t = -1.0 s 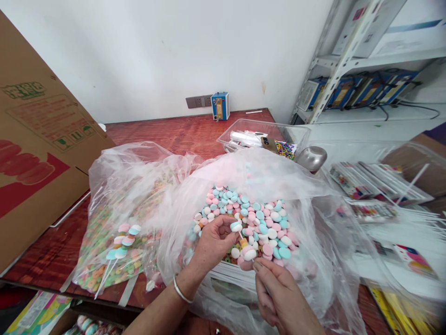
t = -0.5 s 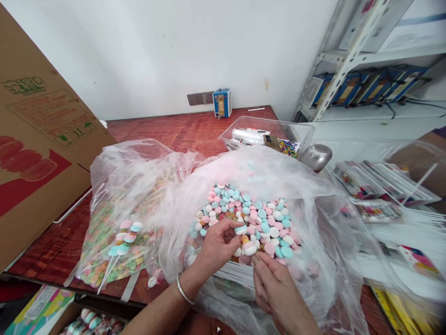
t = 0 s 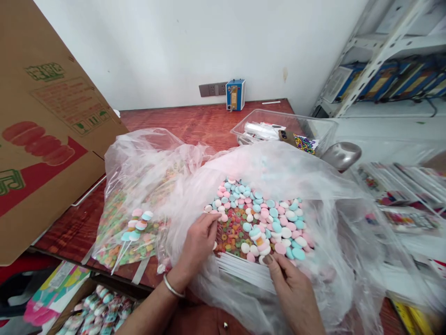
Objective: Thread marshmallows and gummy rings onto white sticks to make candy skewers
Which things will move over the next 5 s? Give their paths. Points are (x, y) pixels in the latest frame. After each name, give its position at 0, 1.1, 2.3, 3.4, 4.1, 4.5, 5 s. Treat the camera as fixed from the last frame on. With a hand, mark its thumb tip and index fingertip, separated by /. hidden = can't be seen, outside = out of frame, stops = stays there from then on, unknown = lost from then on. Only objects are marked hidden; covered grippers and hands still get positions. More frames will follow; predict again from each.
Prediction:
white stick with threaded candy: (261, 245) (249, 248) (246, 242) (271, 244) (283, 245) stops
blue and white marshmallow: (255, 234) (241, 237) (241, 232) (268, 233) (280, 234) stops
small gummy ring: hidden (233, 224) (239, 223) (267, 227) (280, 228) stops
pink and blue marshmallow: hidden hidden hidden hidden (250, 201) (257, 211) (259, 215)
left hand: (217, 225)/(225, 216) (232, 230)/(236, 226) (240, 220)/(244, 221) (225, 216)/(229, 219) (252, 200)/(253, 199) (257, 209)/(258, 207) (261, 218)/(270, 213)
right hand: (265, 257)/(264, 268) (255, 258)/(253, 272) (258, 261)/(247, 252) (272, 255)/(266, 263) (282, 256)/(274, 264) (281, 256)/(274, 264) (279, 253)/(275, 262)

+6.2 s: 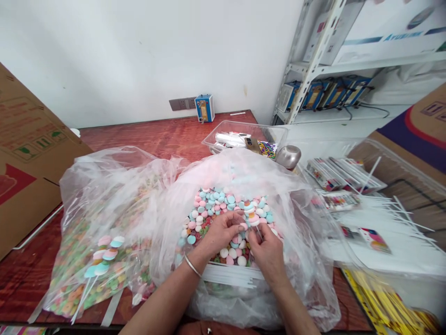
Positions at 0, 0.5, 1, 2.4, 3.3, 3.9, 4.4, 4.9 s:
white stick with threaded candy: (252, 217) (253, 219) (257, 222) (245, 239) (238, 238) (205, 233) (69, 248) (88, 257)
blue and white marshmallow: (249, 209) (251, 212) (254, 212) (242, 230) (235, 232) (201, 223) (71, 245) (91, 248)
small gummy ring: hidden hidden (252, 206) (240, 223) (233, 225) hidden hidden hidden
pink and blue marshmallow: (243, 226) (245, 225) (238, 217) (236, 216) (231, 218) (185, 215) (77, 227) (96, 235)
left hand: (248, 226)/(245, 225) (249, 232)/(246, 220) (243, 221)/(239, 213) (238, 221)/(238, 213) (230, 212)/(234, 219) (189, 213)/(198, 208) (94, 230)/(89, 216) (124, 243)/(125, 234)
right hand: (250, 229)/(253, 238) (248, 231)/(247, 226) (255, 237)/(249, 241) (248, 250)/(239, 258) (244, 255)/(237, 254) (218, 259)/(215, 251) (219, 256)/(216, 261) (229, 263)/(228, 269)

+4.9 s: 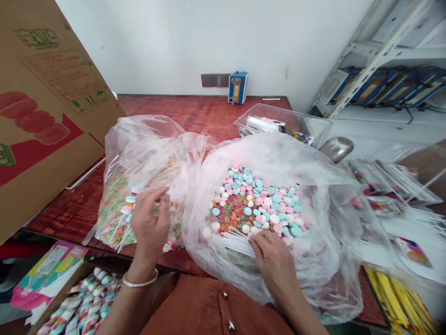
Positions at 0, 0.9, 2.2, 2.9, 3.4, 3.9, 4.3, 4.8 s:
white skewer stick: (244, 235) (262, 231) (315, 234) (303, 233) (292, 222) (271, 219) (273, 224) (274, 235)
pink and white marshmallow: hidden hidden hidden (269, 203) (276, 211) (267, 202) (269, 205) (274, 229)
left hand: (168, 198)/(169, 190) (253, 213)/(254, 213) (264, 207)/(266, 208) (268, 205)/(270, 203) (284, 219)/(276, 209) (275, 207)/(265, 198) (272, 212)/(270, 203) (270, 233)/(279, 226)
right hand: (253, 238)/(250, 243) (270, 239)/(263, 236) (310, 235)/(290, 235) (301, 231)/(287, 241) (283, 218)/(279, 222) (279, 237)/(270, 222) (279, 235)/(266, 234) (276, 239)/(265, 239)

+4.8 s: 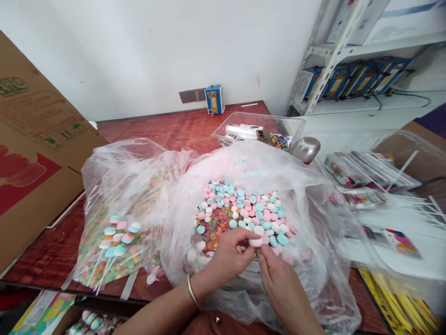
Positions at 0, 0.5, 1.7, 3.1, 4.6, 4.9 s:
white skewer stick: (259, 248) (251, 243) (244, 241) (236, 247) (238, 244) (240, 241)
pink and white marshmallow: (256, 242) (248, 237) (241, 235) (233, 243) (236, 239) (237, 237)
left hand: (253, 247)/(261, 238) (218, 215)/(224, 215) (224, 212)/(226, 216) (228, 228)/(225, 230) (232, 228)/(227, 230) (233, 225)/(238, 227)
right hand: (260, 253)/(252, 253) (254, 249)/(255, 265) (248, 248)/(247, 259) (242, 257)/(241, 266) (242, 252)/(241, 261) (246, 251)/(238, 243)

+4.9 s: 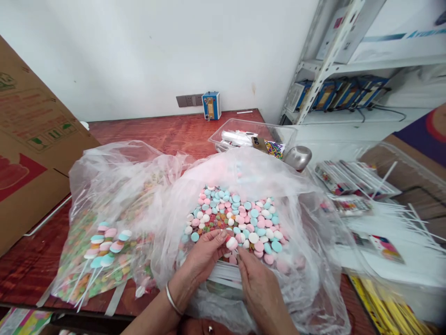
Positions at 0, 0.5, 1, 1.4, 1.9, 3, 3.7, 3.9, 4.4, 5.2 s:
white skewer stick: (235, 248) (238, 246) (239, 244) (234, 246) (234, 246) (245, 244) (244, 246) (246, 248) (241, 250) (247, 252)
pink and white marshmallow: (232, 244) (239, 246) (240, 246) (237, 247) (236, 248) (245, 244) (244, 246) (246, 248) (241, 251) (245, 246)
red gummy ring: (227, 235) (234, 240) (236, 239) (230, 241) (229, 241) hidden hidden hidden hidden hidden
left hand: (228, 232)/(233, 234) (233, 235)/(241, 231) (224, 238)/(228, 230) (234, 246)/(229, 238) (224, 236)/(223, 222) (222, 234)/(224, 234) (215, 226)/(220, 226) (227, 235)/(230, 239) (228, 229)/(229, 228) (231, 236)/(236, 227)
right hand: (241, 258)/(232, 250) (243, 256)/(237, 261) (247, 257)/(241, 255) (240, 257)/(237, 268) (239, 257)/(239, 271) (249, 255)/(247, 265) (248, 256)/(249, 270) stops

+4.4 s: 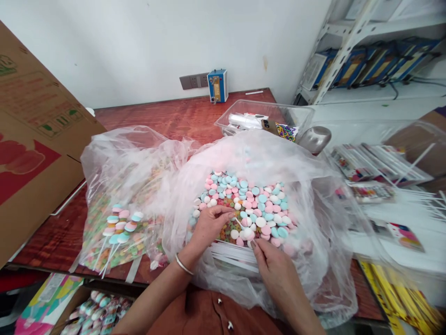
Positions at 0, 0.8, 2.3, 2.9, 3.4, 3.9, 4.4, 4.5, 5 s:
white skewer stick: (247, 234) (254, 235) (249, 231) (246, 230) (271, 225) (265, 226) (265, 227) (265, 227) (282, 217)
pink and white marshmallow: (247, 234) (252, 231) (247, 228) (243, 224) (269, 220) (263, 222) (263, 221) (263, 222) (281, 206)
yellow gummy ring: (235, 214) (242, 217) (237, 213) (241, 216) (265, 213) (260, 215) (260, 215) (260, 214) (280, 199)
blue and white marshmallow: hidden hidden hidden hidden hidden hidden (251, 195) (252, 195) (261, 206)
left hand: (235, 214)/(236, 213) (239, 220)/(243, 212) (236, 214)/(234, 212) (244, 214)/(244, 212) (253, 191)/(259, 191) (246, 197)/(254, 198) (248, 197)/(252, 188) (250, 197)/(252, 187) (265, 212)/(259, 202)
right hand: (255, 243)/(254, 255) (257, 241)/(255, 253) (257, 243)/(248, 234) (252, 239)/(242, 241) (271, 232)/(265, 242) (268, 234)/(262, 244) (268, 234)/(262, 243) (267, 234)/(261, 243) (275, 221)/(270, 221)

